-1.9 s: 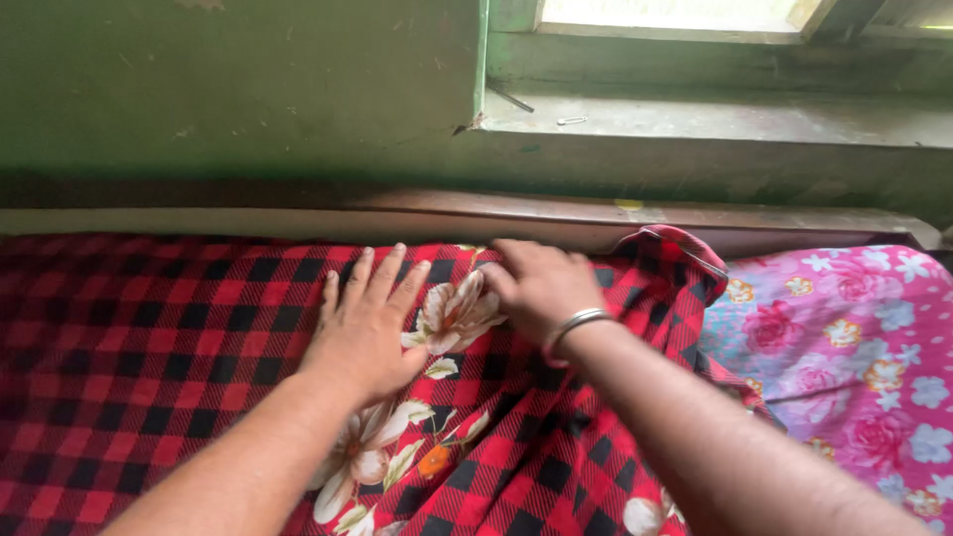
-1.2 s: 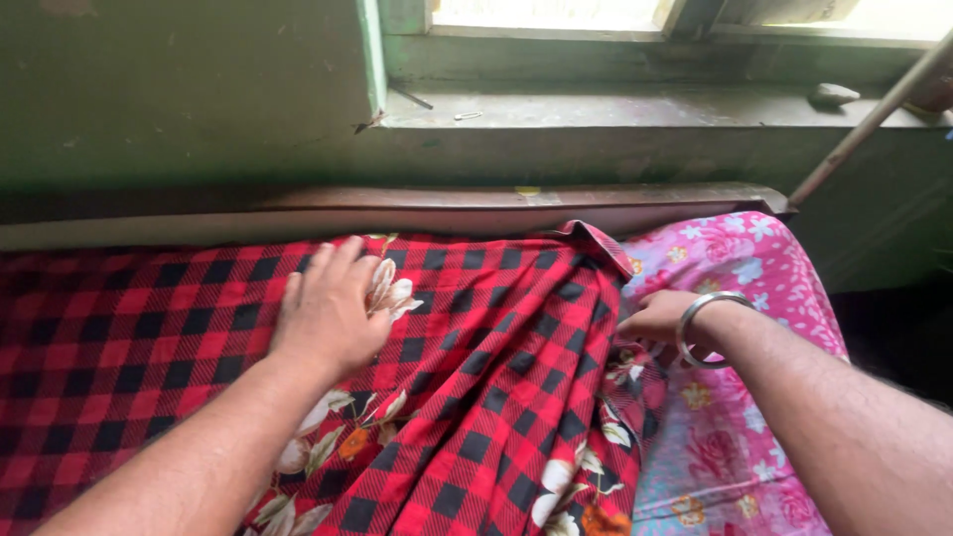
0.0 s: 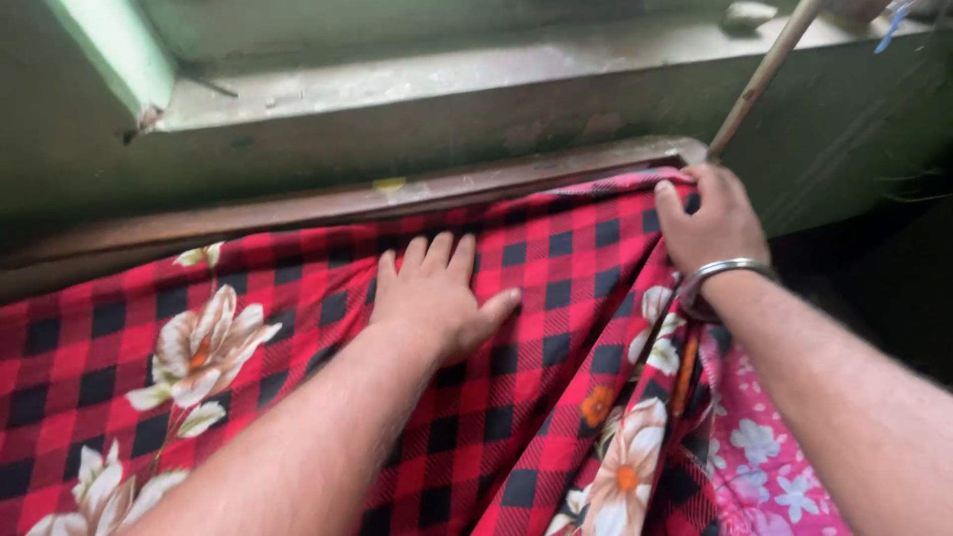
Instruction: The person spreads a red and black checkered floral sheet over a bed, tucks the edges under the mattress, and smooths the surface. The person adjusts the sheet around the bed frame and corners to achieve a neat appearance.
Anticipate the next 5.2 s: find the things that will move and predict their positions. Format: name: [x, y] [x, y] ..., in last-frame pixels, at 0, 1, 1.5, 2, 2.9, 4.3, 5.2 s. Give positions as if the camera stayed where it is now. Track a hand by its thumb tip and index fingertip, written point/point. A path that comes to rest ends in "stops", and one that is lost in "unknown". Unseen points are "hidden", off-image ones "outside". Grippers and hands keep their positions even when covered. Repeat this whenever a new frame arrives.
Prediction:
red and black checkered floral sheet: [424, 402] [460, 389] [502, 367] [562, 336] [390, 355] [269, 412] [249, 427]
left hand: [519, 292]/[467, 222] [520, 254]/[462, 253] [581, 234]/[586, 190] [686, 160]/[614, 183] [330, 279]/[304, 255] [262, 312]/[206, 263] [128, 330]/[107, 302]
right hand: [665, 188]/[689, 171] [743, 198]/[729, 176] [728, 182]/[718, 170] [716, 208]/[697, 207] [496, 243]/[485, 231] [334, 277]/[366, 265] [345, 272]/[379, 286]

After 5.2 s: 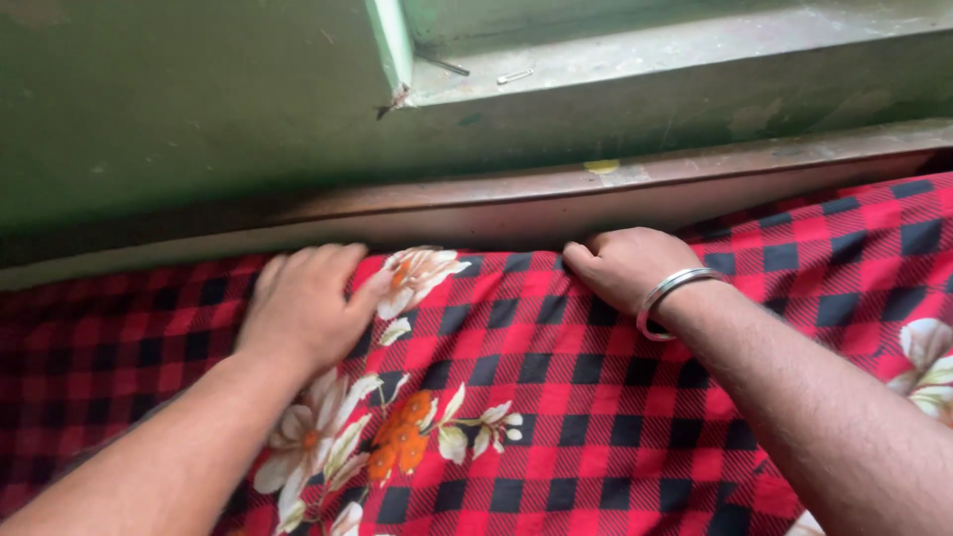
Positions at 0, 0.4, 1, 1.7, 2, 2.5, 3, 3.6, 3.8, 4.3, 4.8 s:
red and black checkered floral sheet: [476, 387] [470, 388] [561, 391] [707, 384] [726, 385] [699, 393] [673, 401] [671, 403] [701, 413] [717, 398] [715, 396]
left hand: [393, 283]/[367, 254] [392, 240]/[356, 246] [488, 291]/[443, 240] [755, 339]/[692, 223] [755, 329]/[692, 214] [761, 342]/[683, 234] [728, 359]/[665, 261] [683, 346]/[640, 255] [691, 351]/[654, 249] [718, 351]/[673, 240] [729, 346]/[669, 230]
right hand: [568, 246]/[590, 263] [533, 247]/[549, 244] [614, 237]/[641, 253] [811, 228]/[825, 212] [936, 230]/outside [784, 255]/[793, 219] [746, 251]/[783, 264] [731, 350]/[743, 255] [760, 354]/[752, 255] [786, 365]/[766, 258] [771, 357]/[757, 234]

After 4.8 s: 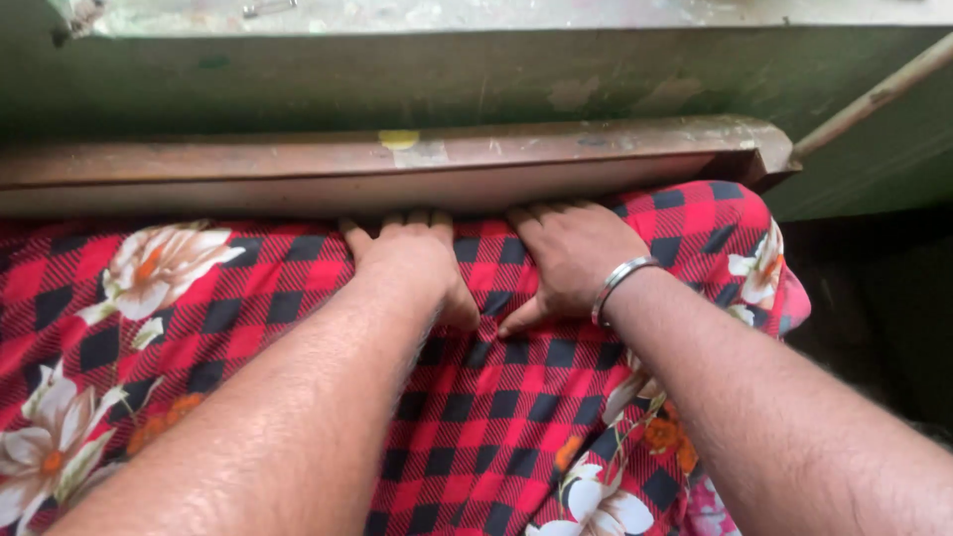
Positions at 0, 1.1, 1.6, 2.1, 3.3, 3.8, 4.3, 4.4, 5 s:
red and black checkered floral sheet: [454, 380] [379, 506] [534, 505] outside outside outside outside outside outside
left hand: [467, 333]/[434, 211] [523, 393]/[444, 373] [665, 460]/[540, 409] outside outside outside/[880, 534] outside outside outside
right hand: [504, 340]/[511, 217] [494, 344]/[510, 249] [690, 442]/[680, 412] outside/[685, 526] outside [926, 378]/[948, 326] [938, 463]/[925, 446] [935, 442]/[919, 427] outside

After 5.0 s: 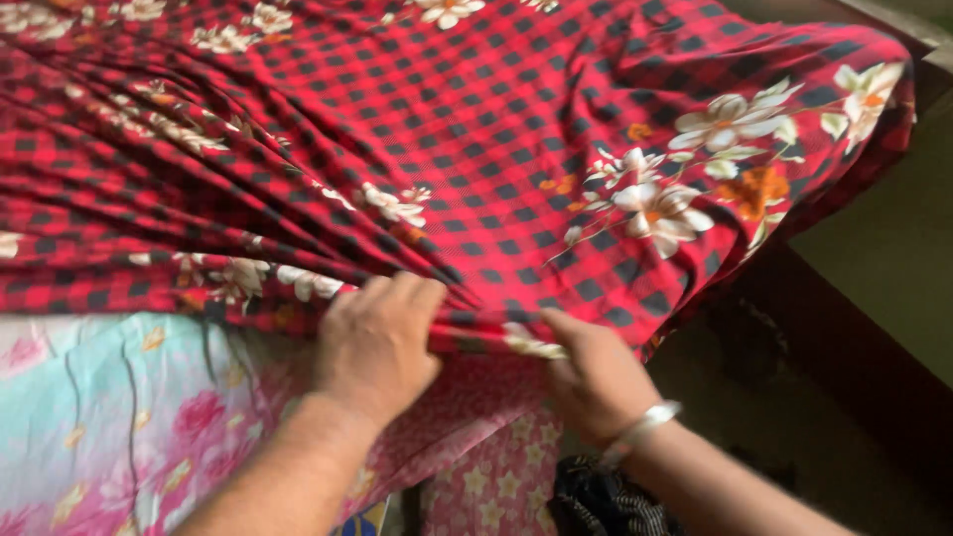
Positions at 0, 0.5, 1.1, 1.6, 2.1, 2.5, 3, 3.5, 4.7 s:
red and black checkered floral sheet: [462, 164] [175, 292] outside [26, 349] outside [84, 363] [121, 345] [30, 363] outside
left hand: [416, 340]/[425, 313] [144, 511]/[150, 487] outside outside outside outside outside outside outside
right hand: [542, 349]/[531, 333] outside/[205, 489] outside outside outside/[47, 515] outside/[124, 518] outside/[99, 503] outside outside

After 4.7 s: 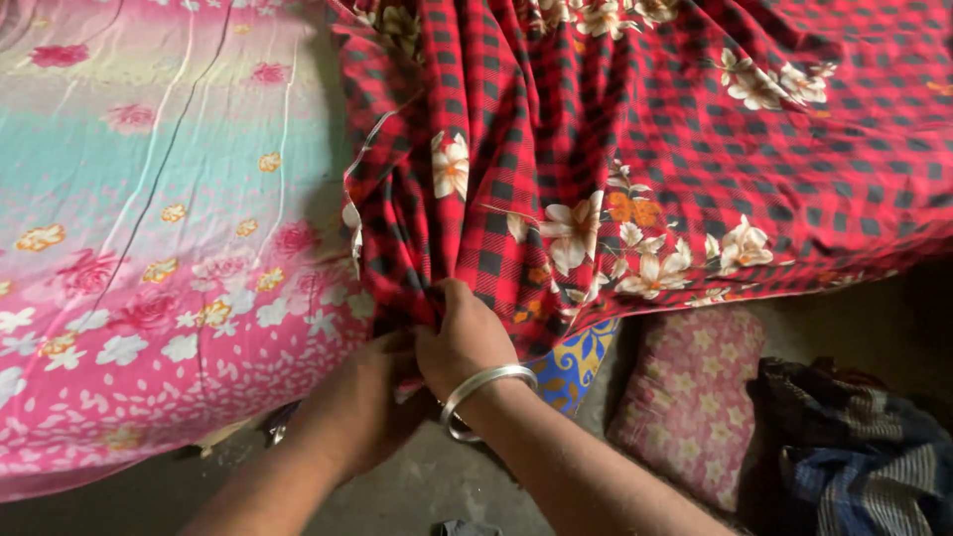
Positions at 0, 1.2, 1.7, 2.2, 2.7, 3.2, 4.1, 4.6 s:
red and black checkered floral sheet: [610, 149] [496, 193] [497, 195] [411, 165] [386, 118] [306, 37] outside outside
left hand: [420, 380]/[419, 350] [265, 257]/[292, 259] [282, 248]/[315, 279] [265, 203]/[305, 236] [146, 362]/[205, 334] [12, 94]/[63, 105] outside outside
right hand: [420, 313]/[443, 285] [239, 299]/[277, 297] [299, 277]/[308, 279] [273, 225]/[295, 235] [233, 240]/[250, 250] [172, 223]/[206, 239] outside outside

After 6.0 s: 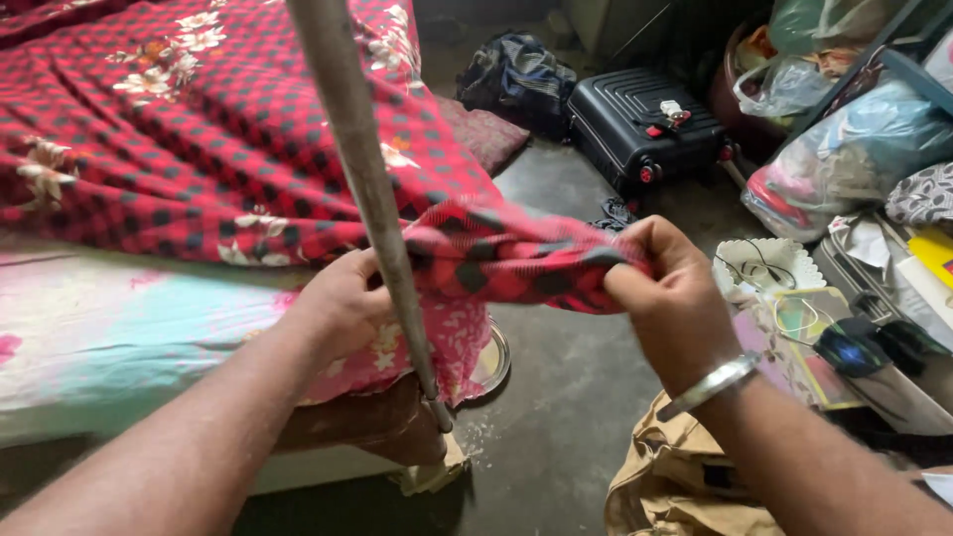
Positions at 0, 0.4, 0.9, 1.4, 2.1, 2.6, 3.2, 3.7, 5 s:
red and black checkered floral sheet: [253, 141] [219, 137] [219, 156] [235, 131] [229, 168] [220, 171] [219, 186] [233, 178] [276, 216]
left hand: [415, 293]/[420, 281] [413, 283]/[420, 261] [279, 366]/[273, 344] [288, 305]/[291, 280] [336, 368]/[377, 320] [393, 358]/[389, 360] [424, 377]/[403, 373] [425, 407]/[425, 339] [327, 372]/[336, 347]
right hand: [605, 277]/[608, 251] [467, 342]/[461, 247] [512, 365]/[491, 347] [557, 340]/[556, 313] [514, 395]/[523, 310] [468, 319]/[448, 303] [475, 343]/[463, 334] [478, 343]/[469, 330] [351, 391]/[352, 373]

